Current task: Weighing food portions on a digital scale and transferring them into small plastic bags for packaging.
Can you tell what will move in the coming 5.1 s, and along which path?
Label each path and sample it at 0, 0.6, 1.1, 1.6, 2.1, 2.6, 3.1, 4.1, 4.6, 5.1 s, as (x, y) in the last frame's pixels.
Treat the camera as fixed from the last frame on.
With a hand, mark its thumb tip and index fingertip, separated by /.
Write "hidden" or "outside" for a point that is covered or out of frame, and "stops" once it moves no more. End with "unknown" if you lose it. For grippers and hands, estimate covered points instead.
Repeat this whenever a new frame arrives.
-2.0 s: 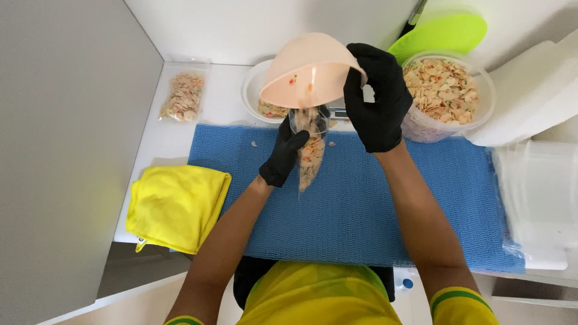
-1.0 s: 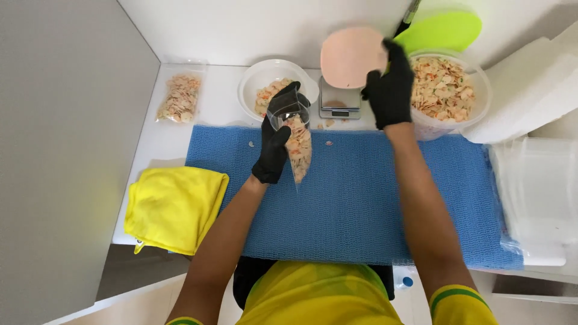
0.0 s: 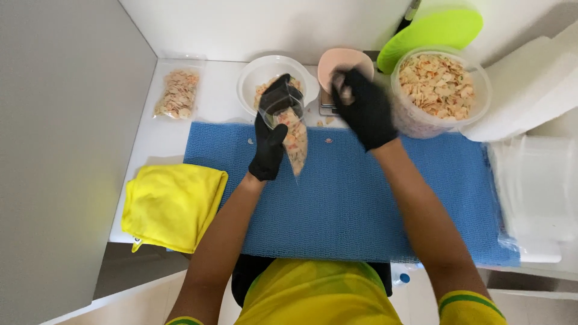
clear zip bag of dried flakes: (289, 133) (292, 134) (305, 134) (317, 126) (315, 131) (317, 131) (317, 132) (318, 134) (341, 128) (330, 119)
left hand: (286, 123)/(273, 92) (298, 119)/(282, 88) (297, 114)/(287, 80) (305, 101)/(296, 93) (303, 100)/(296, 100) (307, 101)/(298, 104) (312, 105)/(303, 103) (319, 120)/(309, 107) (289, 103)/(301, 88) (336, 119)/(326, 120)
right hand: (338, 85)/(342, 73) (323, 124)/(324, 115) (306, 148)/(318, 113) (334, 103)/(337, 97) (334, 102)/(333, 108) (337, 101)/(338, 106) (333, 105)/(335, 102) (322, 117)/(327, 108) (352, 87)/(362, 79) (350, 77)/(349, 77)

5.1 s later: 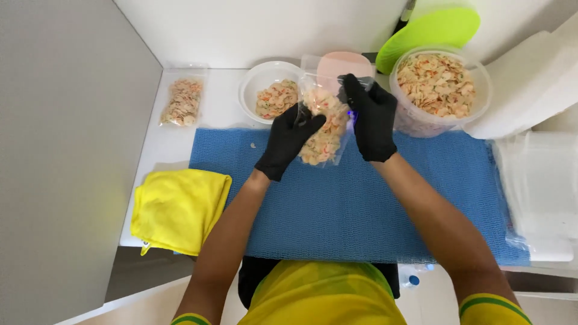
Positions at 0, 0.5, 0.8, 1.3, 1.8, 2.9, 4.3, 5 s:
clear zip bag of dried flakes: (324, 117) (314, 88) (187, 76) (201, 97) (203, 92) stops
handful of dried flakes: hidden hidden hidden hidden hidden (418, 90) (443, 54) (336, 57)
left hand: (332, 117)/(323, 118) (320, 106)/(298, 77) (197, 82)/(175, 69) (214, 93)/(182, 74) (229, 71)/(209, 51) (392, 186)/(379, 183) stops
right hand: (344, 75)/(343, 75) (397, 81)/(370, 72) (359, 123)/(356, 114) (342, 133)/(339, 127) (420, 107)/(399, 103) (419, 102)/(405, 82) (433, 70)/(434, 51) (333, 69)/(329, 54)

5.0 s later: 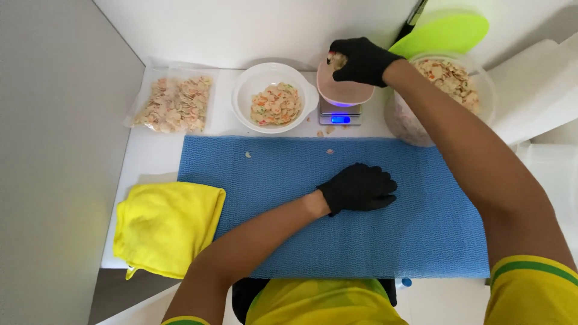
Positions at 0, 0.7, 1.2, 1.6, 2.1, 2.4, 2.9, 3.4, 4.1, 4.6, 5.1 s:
handful of dried flakes: (337, 61) (343, 85) (343, 85) (343, 85) (343, 85) (343, 85) (343, 85) (343, 85) hidden hidden hidden
handful of dried flakes: hidden hidden hidden hidden (438, 98) (450, 84) (460, 75) (377, 51) hidden hidden hidden
right hand: (335, 75)/(330, 58) (420, 114)/(417, 75) (429, 116)/(424, 83) (429, 110)/(425, 96) (427, 110)/(426, 94) (438, 95)/(435, 80) (447, 89)/(450, 73) (371, 64)/(368, 50) (457, 50)/(461, 45) (417, 97)/(426, 69) (431, 91)/(441, 70)

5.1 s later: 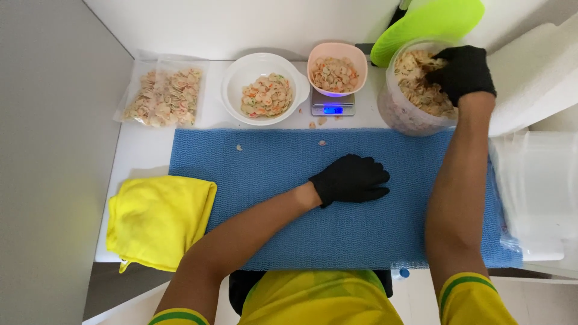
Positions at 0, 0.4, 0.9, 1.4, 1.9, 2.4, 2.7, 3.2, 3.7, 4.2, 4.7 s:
left hand: (387, 193)/(376, 186) (388, 193)/(376, 186) (387, 193)/(375, 186) (388, 194)/(376, 188) (388, 192)/(375, 186) (387, 192)/(375, 186) (388, 190)/(388, 181) (388, 192)/(377, 185) (387, 193)/(374, 189) (387, 190)/(375, 185) (385, 190)/(380, 183)
right hand: (428, 79)/(437, 57) (434, 70)/(444, 58) (438, 65)/(442, 59) (371, 32)/(367, 27) (390, 37)/(389, 21) (423, 95)/(453, 59) (423, 87)/(437, 65) (444, 64)/(445, 56) (384, 33)/(380, 28) (409, 29)/(410, 23) (455, 20)/(458, 12)

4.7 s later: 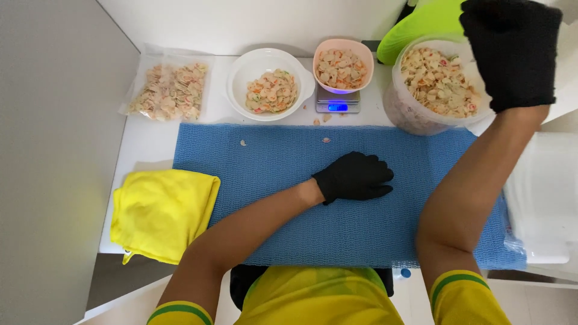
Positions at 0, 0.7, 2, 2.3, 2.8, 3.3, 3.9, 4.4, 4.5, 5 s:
right hand: (463, 18)/(466, 9) (342, 61)/(340, 53) (345, 45)/(346, 43) (345, 44)/(347, 42) (333, 47)/(330, 40) (346, 75)/(344, 66) (346, 44)/(343, 36) (333, 68)/(337, 52) (333, 76)/(335, 59) (347, 43)/(348, 37)

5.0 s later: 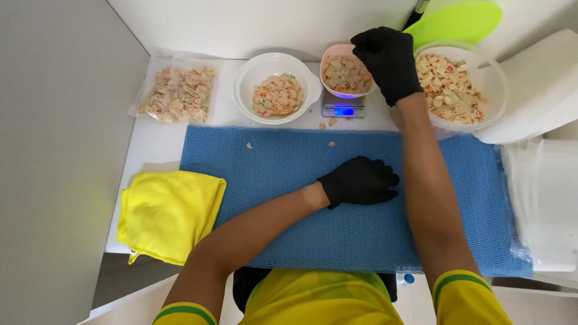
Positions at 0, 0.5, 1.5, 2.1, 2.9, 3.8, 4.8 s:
empty clear zip bag: hidden hidden hidden hidden hidden outside (386, 145)
left hand: (395, 195)/(389, 187) (396, 195)/(389, 188) (395, 195)/(391, 186) (395, 194)/(388, 187) (401, 190)/(394, 184) (410, 180)/(397, 178) (367, 154)/(368, 147)
right hand: (354, 47)/(355, 41) (366, 41)/(364, 35) (359, 43)/(357, 39) (360, 42)/(358, 39) (465, 123)/(462, 110) outside (364, 168)/(395, 154)

